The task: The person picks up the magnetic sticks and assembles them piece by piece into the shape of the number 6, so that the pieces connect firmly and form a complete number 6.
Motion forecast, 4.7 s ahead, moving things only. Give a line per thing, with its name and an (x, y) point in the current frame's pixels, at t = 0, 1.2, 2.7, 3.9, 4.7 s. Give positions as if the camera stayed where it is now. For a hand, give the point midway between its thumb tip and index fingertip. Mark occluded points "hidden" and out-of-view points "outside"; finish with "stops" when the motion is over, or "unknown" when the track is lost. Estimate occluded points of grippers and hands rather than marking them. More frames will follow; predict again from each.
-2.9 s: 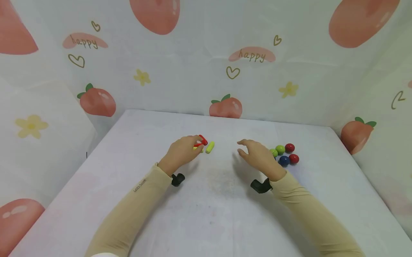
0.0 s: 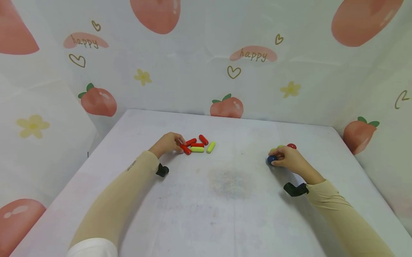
red magnetic stick: (185, 150) (191, 142) (223, 157) stops
left hand: (182, 149) (191, 143) (219, 157) stops

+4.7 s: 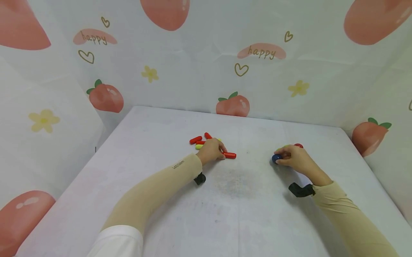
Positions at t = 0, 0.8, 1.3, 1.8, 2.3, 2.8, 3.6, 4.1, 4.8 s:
blue magnetic ball: (277, 158) (257, 148) (244, 152) (242, 154) stops
right hand: (275, 159) (255, 148) (242, 151) (240, 153) (239, 153) (239, 154) (245, 148) (274, 137) (291, 152)

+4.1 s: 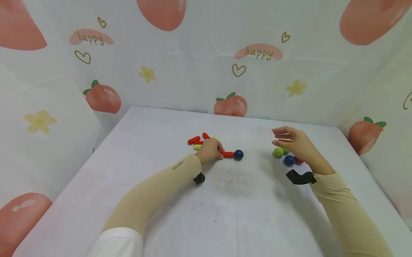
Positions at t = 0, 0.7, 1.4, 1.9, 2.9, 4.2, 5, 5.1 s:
blue magnetic ball: (289, 160) (289, 160) (290, 161) (288, 164) (277, 155) (231, 163) (229, 165) (229, 165)
right hand: (272, 138) (289, 153) (289, 159) (288, 163) (277, 156) (230, 163) (227, 166) (227, 166)

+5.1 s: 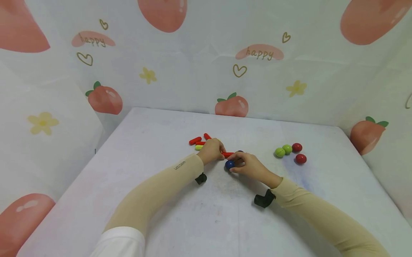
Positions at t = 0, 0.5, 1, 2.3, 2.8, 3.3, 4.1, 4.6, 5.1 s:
blue magnetic ball: (230, 165) (230, 166) (230, 166) (229, 167) (229, 167) (229, 167) (229, 166) (225, 158) (218, 153)
left hand: (223, 158) (223, 158) (223, 158) (223, 157) (223, 157) (228, 153) (232, 165) (225, 158) (217, 152)
right hand: (228, 167) (228, 167) (228, 167) (238, 152) stops

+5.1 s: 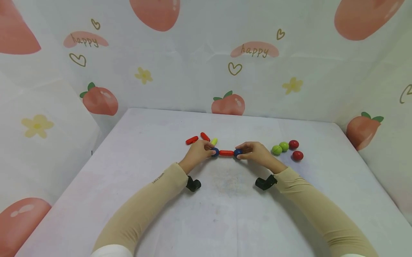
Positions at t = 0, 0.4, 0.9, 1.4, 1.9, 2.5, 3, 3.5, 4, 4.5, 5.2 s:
yellow magnetic stick: (196, 148) (196, 148) (196, 148) (196, 148) (196, 148) (200, 149) (200, 150) (205, 153) (209, 163) (211, 164) (214, 163)
left hand: (213, 151) (214, 151) (214, 151) (208, 144) (198, 142) (199, 150) (201, 150) (206, 152) (210, 160) stops

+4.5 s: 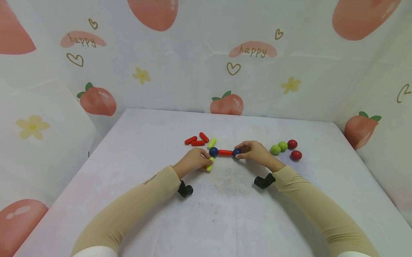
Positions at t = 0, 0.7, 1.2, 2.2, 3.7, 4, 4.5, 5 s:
green magnetic ball: (275, 149) (275, 149) (275, 149) (275, 149) (275, 149) (272, 152) (269, 152) (260, 148)
right hand: (234, 153) (234, 153) (234, 153) (234, 152) (271, 145) (268, 151) (266, 151) (255, 148)

